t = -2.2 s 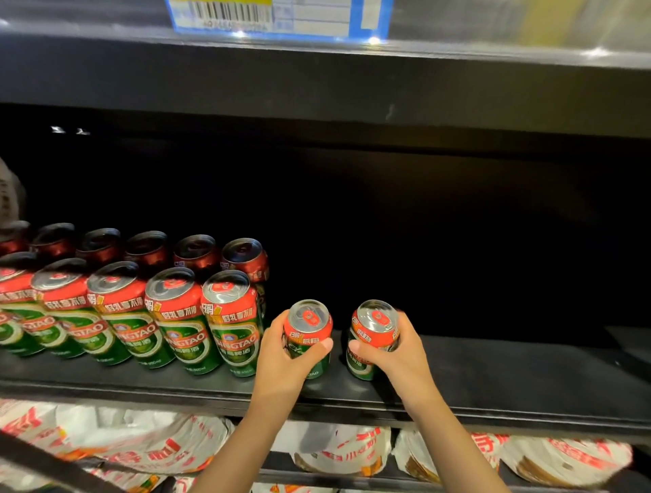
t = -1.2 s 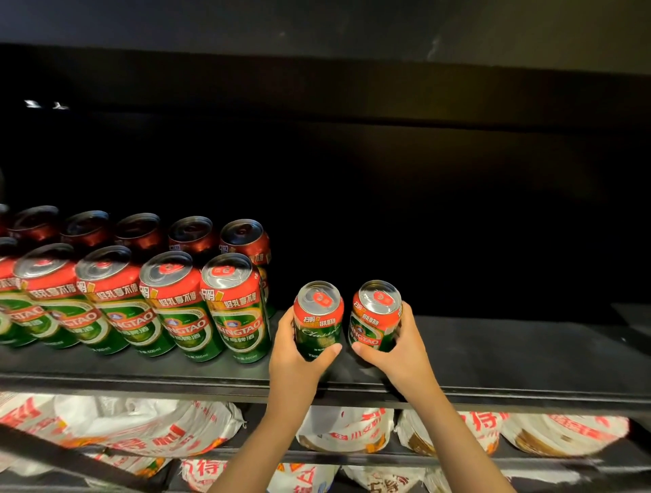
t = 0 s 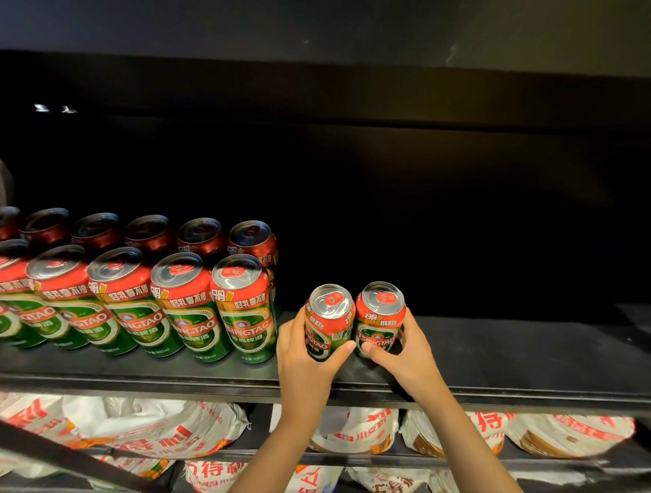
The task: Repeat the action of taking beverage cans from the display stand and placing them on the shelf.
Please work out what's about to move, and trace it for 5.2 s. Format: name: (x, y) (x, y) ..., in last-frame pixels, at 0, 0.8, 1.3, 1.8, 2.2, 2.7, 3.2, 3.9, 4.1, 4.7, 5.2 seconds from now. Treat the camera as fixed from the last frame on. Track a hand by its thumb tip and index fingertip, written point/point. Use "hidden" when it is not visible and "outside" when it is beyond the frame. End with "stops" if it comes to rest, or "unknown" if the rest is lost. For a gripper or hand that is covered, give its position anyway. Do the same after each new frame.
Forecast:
short green and red Tsingtao can: (329, 321) (324, 322) (322, 319) (320, 319) (319, 318) (311, 307) (308, 297) (307, 287) stops
short green and red Tsingtao can: (379, 318) (375, 318) (372, 319) (370, 321) (368, 321) (359, 313) (353, 303) (352, 295) (352, 294) (354, 295) (346, 302)
left hand: (355, 341)/(313, 307) (344, 344)/(301, 309) (339, 343)/(303, 312) (338, 345)/(297, 312) (336, 343)/(296, 315) (327, 330)/(288, 309) (322, 316)/(287, 300) (320, 308)/(286, 295) (319, 306)/(284, 295) (321, 329)/(281, 301) (346, 381)/(344, 346)
right hand: (358, 345)/(380, 304) (356, 345)/(374, 304) (353, 350)/(375, 309) (355, 349)/(374, 307) (356, 352)/(372, 316) (346, 343)/(364, 308) (342, 332)/(358, 301) (340, 320)/(355, 292) (339, 319)/(354, 290) (341, 320)/(357, 291) (413, 388)/(413, 368)

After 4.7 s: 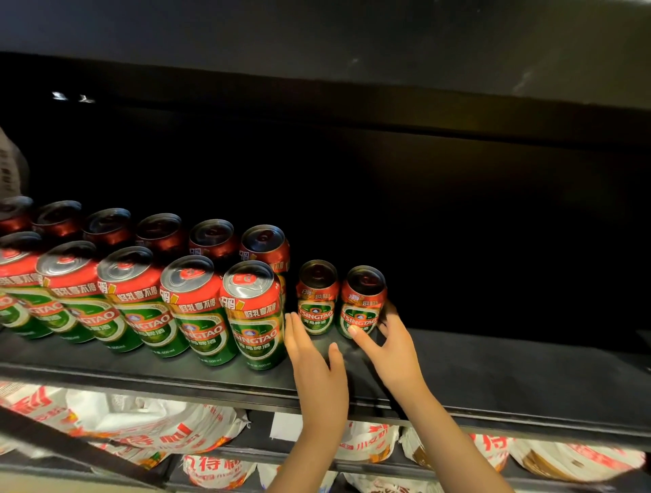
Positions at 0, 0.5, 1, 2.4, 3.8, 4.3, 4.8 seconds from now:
left hand: (330, 339)/(290, 308) (353, 396)/(352, 359) outside unknown
right hand: (350, 330)/(367, 302) (423, 409)/(424, 388) outside unknown

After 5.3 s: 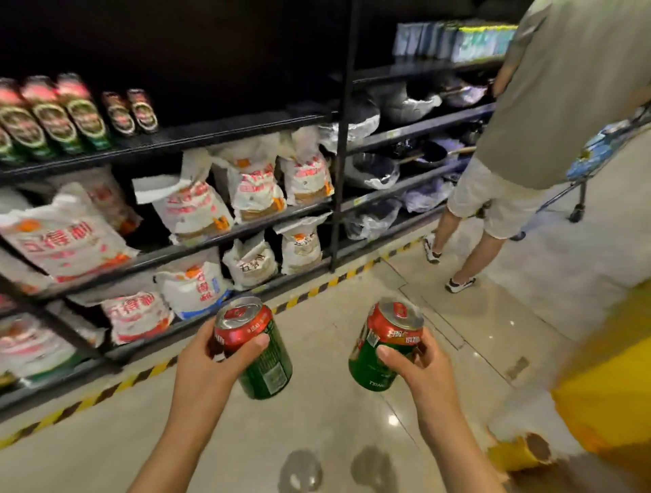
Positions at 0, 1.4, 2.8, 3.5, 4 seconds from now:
short green and red Tsingtao can: (253, 346) (112, 133) (125, 105) (131, 117) (132, 119)
short green and red Tsingtao can: (386, 344) (177, 128) (154, 105) (158, 110) (157, 110)
left hand: (266, 340)/(244, 307) (124, 139)/(105, 132) (144, 115)/(120, 106) (149, 131)/(125, 124) (150, 130)/(124, 128)
right hand: (378, 358)/(392, 315) (179, 147)/(185, 131) (154, 124)/(160, 110) (157, 133)/(165, 114) (154, 132)/(165, 116)

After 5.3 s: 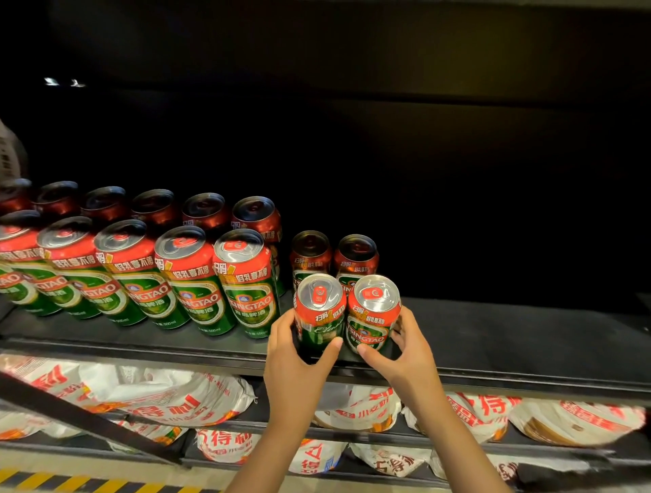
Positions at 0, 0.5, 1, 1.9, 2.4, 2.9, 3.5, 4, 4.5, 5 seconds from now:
short green and red Tsingtao can: (319, 314) (316, 314) (314, 314) (313, 314) (311, 311) (306, 306) (305, 303) (305, 303) (295, 307) (295, 307)
short green and red Tsingtao can: (372, 314) (373, 314) (372, 315) (370, 315) (364, 313) (357, 307) (355, 302) (353, 307) (346, 315) (346, 315)
left hand: (338, 340)/(302, 308) (337, 339)/(299, 304) (336, 339)/(294, 302) (334, 340)/(293, 308) (327, 342)/(291, 308) (319, 336)/(289, 311) (321, 330)/(289, 312) (316, 332)/(289, 310) (381, 486)/(381, 435) unknown
right hand: (356, 346)/(380, 302) (352, 345)/(381, 302) (352, 345)/(381, 305) (351, 345)/(379, 304) (352, 346)/(374, 307) (345, 341)/(366, 302) (344, 336)/(366, 301) (344, 337)/(366, 301) outside unknown

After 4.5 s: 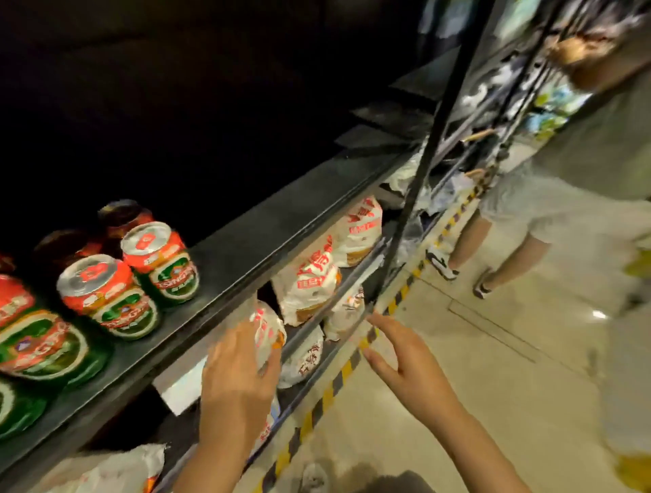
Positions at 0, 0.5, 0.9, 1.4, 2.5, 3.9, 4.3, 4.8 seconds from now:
left hand: (277, 346)/(256, 325) outside unknown
right hand: (361, 347)/(362, 314) outside unknown

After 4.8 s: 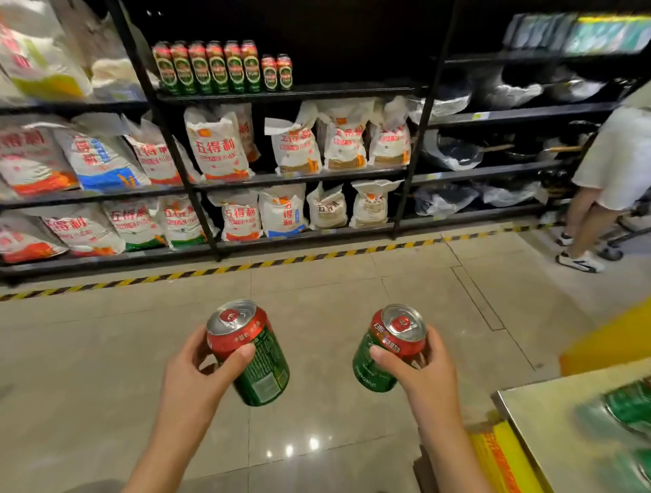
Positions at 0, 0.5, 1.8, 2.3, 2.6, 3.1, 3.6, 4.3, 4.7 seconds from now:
short green and red Tsingtao can: (248, 352) (287, 199) (296, 87) (305, 68) (309, 67) (309, 72) (308, 77) stops
short green and red Tsingtao can: (389, 347) (365, 195) (334, 83) (331, 65) (327, 61) (325, 63) (324, 70) stops
left hand: (252, 358)/(236, 318) (292, 189)/(281, 168) (302, 77)/(295, 72) (311, 64)/(303, 53) (316, 61)/(306, 52) (315, 65)/(307, 63) (314, 78)/(304, 67) stops
right hand: (361, 358)/(394, 322) (352, 203)/(368, 182) (328, 87)/(335, 78) (325, 68)/(331, 61) (322, 63)/(327, 57) (319, 66)/(325, 59) (320, 78)/(324, 68) stops

